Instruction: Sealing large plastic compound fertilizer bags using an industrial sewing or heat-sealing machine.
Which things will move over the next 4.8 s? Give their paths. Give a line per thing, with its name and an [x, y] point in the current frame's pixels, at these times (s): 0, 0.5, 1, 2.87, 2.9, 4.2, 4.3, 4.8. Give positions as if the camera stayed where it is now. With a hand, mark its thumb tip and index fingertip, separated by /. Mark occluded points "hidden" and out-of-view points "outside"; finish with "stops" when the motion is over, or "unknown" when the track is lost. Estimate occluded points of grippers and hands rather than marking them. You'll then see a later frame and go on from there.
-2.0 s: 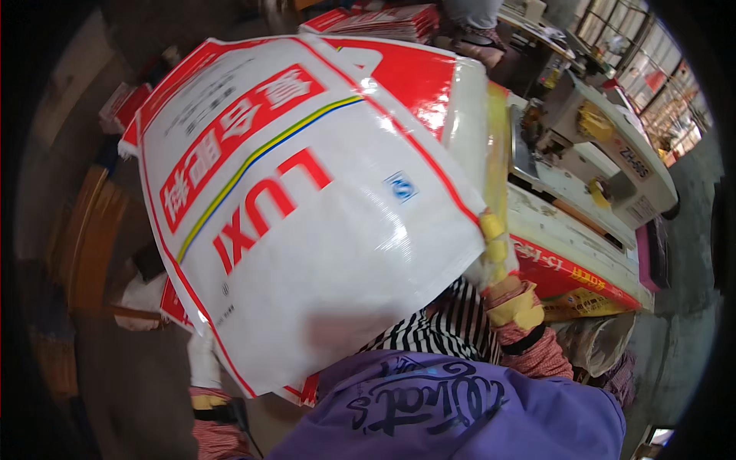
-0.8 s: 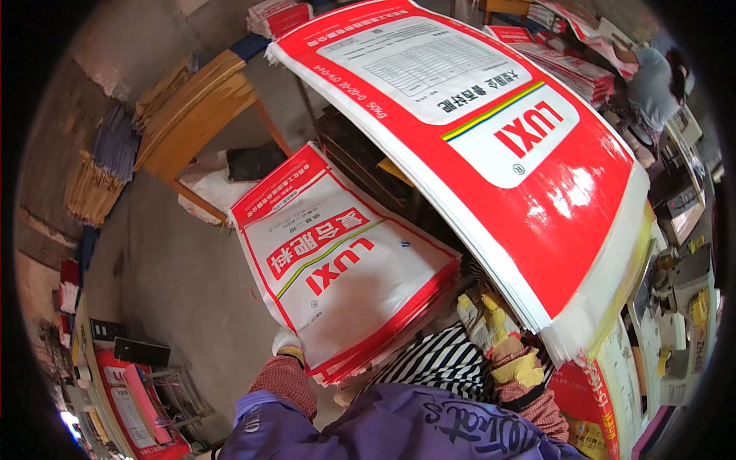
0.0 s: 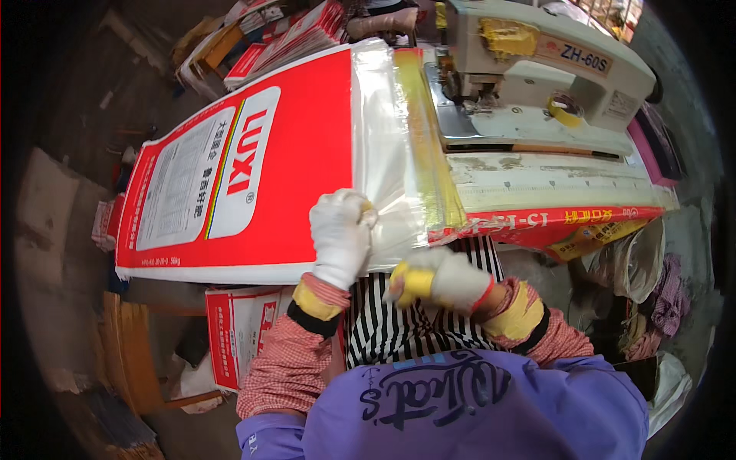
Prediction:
red and white LUXI fertilizer bag: [253, 172] [243, 172] [247, 167] [241, 182] [239, 184] [248, 232] [247, 236] [262, 165]
left hand: [369, 214]/[363, 206] [340, 189]/[336, 187] [358, 192]/[351, 192] [291, 253]/[285, 246] [291, 262]/[285, 258] [353, 47]/[355, 45] [343, 52]/[345, 51] outside
right hand: [400, 278]/[394, 285] [374, 176]/[387, 181] [385, 127]/[382, 151] [309, 331]/[304, 322] [303, 329]/[301, 321] [284, 142]/[295, 148] [283, 148]/[294, 157] [342, 274]/[341, 270]

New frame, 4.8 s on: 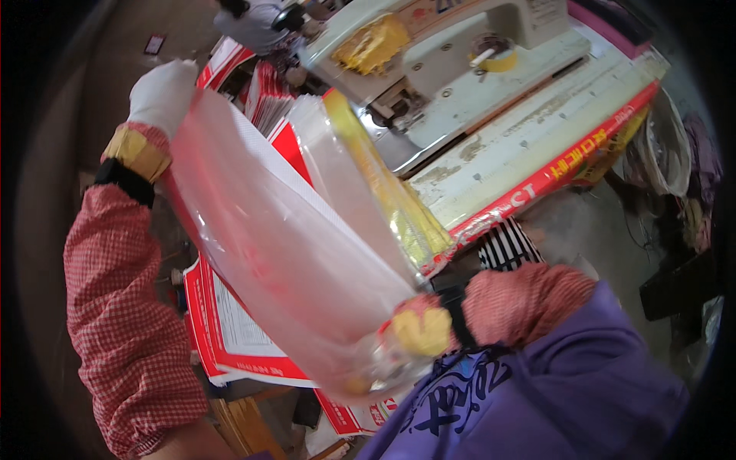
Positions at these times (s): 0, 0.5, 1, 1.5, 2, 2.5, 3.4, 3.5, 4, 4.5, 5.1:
red and white LUXI fertilizer bag: [276, 264] [308, 268] [313, 278] [338, 288] [375, 265] [369, 267] [359, 204] [339, 212] [344, 160] [360, 153] [319, 186]
left hand: [185, 76]/[183, 78] [205, 83]/[198, 84] [217, 88]/[211, 85] [281, 90]/[277, 91] [358, 117]/[367, 104] [362, 133]/[364, 129] [303, 48]/[305, 40] [283, 57]/[289, 46] [436, 260]/[470, 246] [464, 255]/[477, 251] [386, 305]/[374, 287]
right hand: [370, 331]/[372, 324] [438, 237]/[439, 200] [380, 262]/[390, 252] [357, 281]/[351, 267] [500, 272]/[489, 261] [496, 287]/[503, 280] [391, 142]/[400, 143] [384, 149]/[396, 151] [407, 160]/[411, 156] [416, 165]/[415, 150] [387, 163]/[384, 155]

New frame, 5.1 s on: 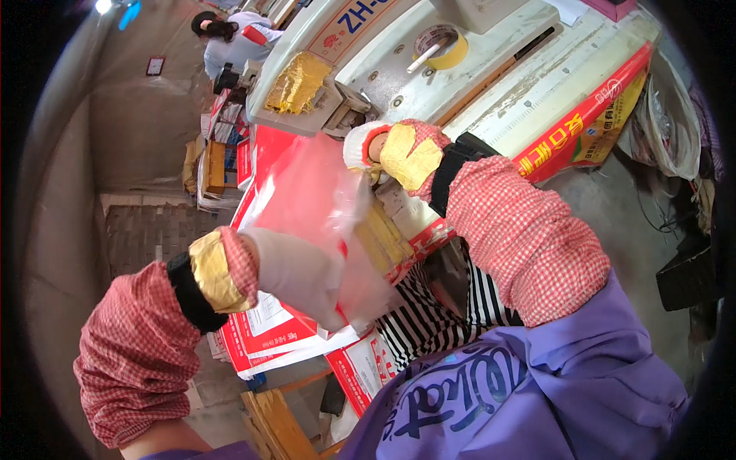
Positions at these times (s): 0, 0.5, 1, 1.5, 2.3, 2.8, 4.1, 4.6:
red and white LUXI fertilizer bag: [293, 207] [285, 208] [295, 214] [259, 179] [268, 222] [272, 189] [262, 201] [229, 178]
left hand: [333, 312]/[332, 295] [241, 304]/[214, 284] [395, 348]/[400, 338] [355, 273]/[345, 268] [337, 365]/[336, 360] [250, 286]/[256, 258] [323, 286]/[320, 277] [359, 178]/[358, 177]
right hand: [367, 169]/[366, 162] [410, 204]/[399, 210] [415, 209]/[419, 208] [392, 162]/[397, 160] [380, 151]/[383, 156] [386, 177]/[376, 182] [333, 197]/[335, 189] [365, 178]/[365, 166]

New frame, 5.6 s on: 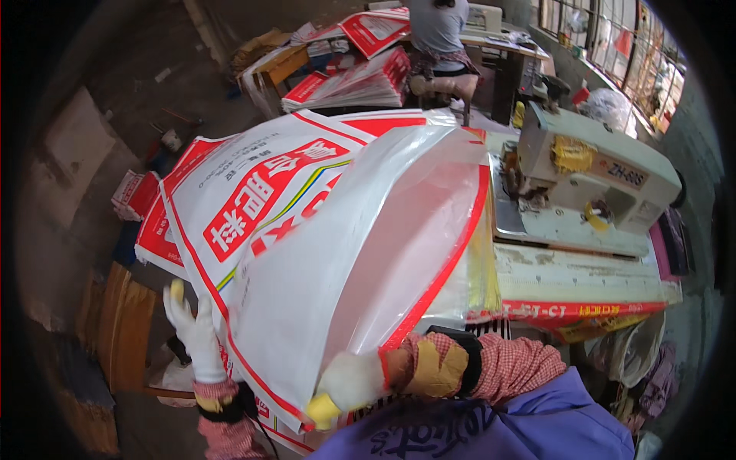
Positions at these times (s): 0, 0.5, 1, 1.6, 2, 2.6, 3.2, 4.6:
red and white LUXI fertilizer bag: [305, 236] [303, 262] [333, 283] [307, 280] [267, 349] [297, 376] [343, 388] [343, 388]
red and white LUXI fertilizer bag: [167, 236] [167, 236] [167, 236] [167, 236] [167, 236] [167, 236] [167, 236] [306, 199]
left hand: [202, 297]/[177, 285] [260, 371]/[283, 364] [240, 376]/[255, 362] [294, 414]/[301, 421] [317, 454]/[319, 458] [326, 451]/[326, 454] [328, 353]/[322, 343] [359, 207]/[354, 211]
right hand: [324, 411]/[310, 401] [470, 177]/[472, 167] [519, 235]/[521, 232] [466, 230]/[441, 232] [389, 314]/[386, 309] [396, 313]/[394, 318] [407, 373]/[399, 366] [435, 239]/[436, 231]

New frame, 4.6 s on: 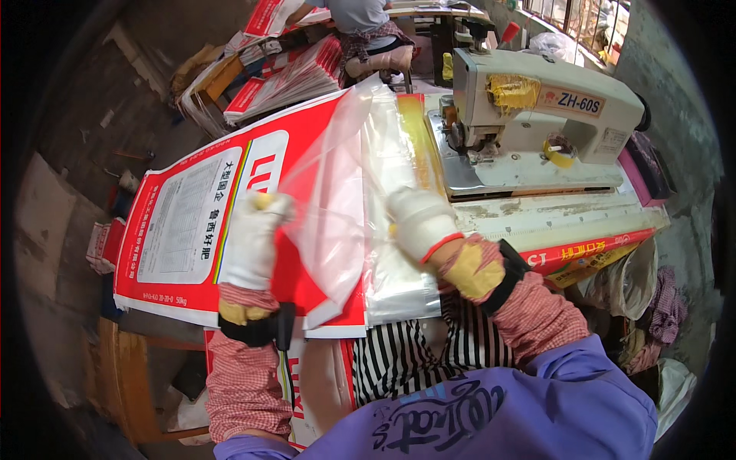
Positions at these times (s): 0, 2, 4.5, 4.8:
red and white LUXI fertilizer bag: [253, 207] [244, 239] [361, 282] [366, 260]
left hand: [294, 202]/[291, 207] outside [425, 147]/[425, 147] [422, 132]/[419, 129]
right hand: [386, 216]/[386, 206] [367, 306]/[373, 302] [499, 327]/[498, 326] [493, 299]/[488, 274]

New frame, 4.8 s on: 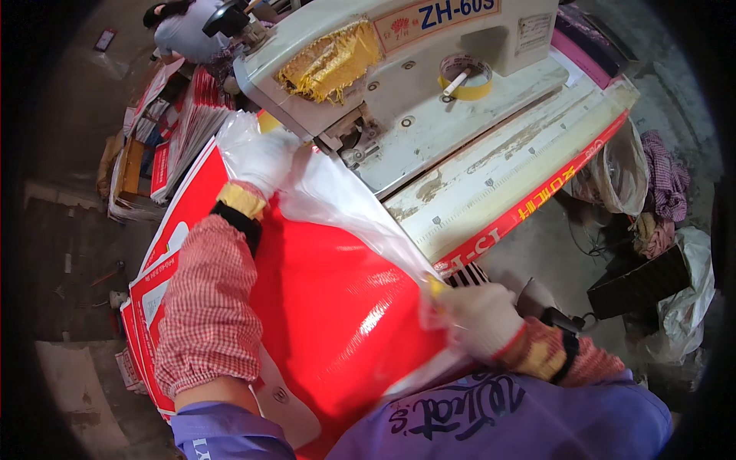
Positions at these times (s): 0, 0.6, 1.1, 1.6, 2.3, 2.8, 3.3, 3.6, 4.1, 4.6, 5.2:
red and white LUXI fertilizer bag: [316, 299] [284, 255] [241, 286] [250, 252] [267, 274] [223, 219] [196, 210] [202, 209] [233, 266] [232, 188] [198, 242]
left hand: [288, 148]/[285, 145] [266, 152]/[255, 145] [409, 307]/[395, 251] [381, 441]/[324, 390] [445, 424]/[444, 420] [253, 316]/[236, 308] [363, 356]/[359, 346] [267, 349]/[270, 340] [358, 440]/[371, 388] [341, 279]/[344, 264] [359, 261]/[358, 259]
right hand: [442, 316]/[426, 289] [337, 182]/[342, 181] [338, 190]/[337, 180] [341, 197]/[335, 186] [424, 256]/[427, 251] [336, 206]/[345, 203] [331, 215]/[335, 208] [320, 219]/[325, 209] [326, 207]/[329, 200] [341, 217]/[343, 210] [341, 207]/[341, 190]

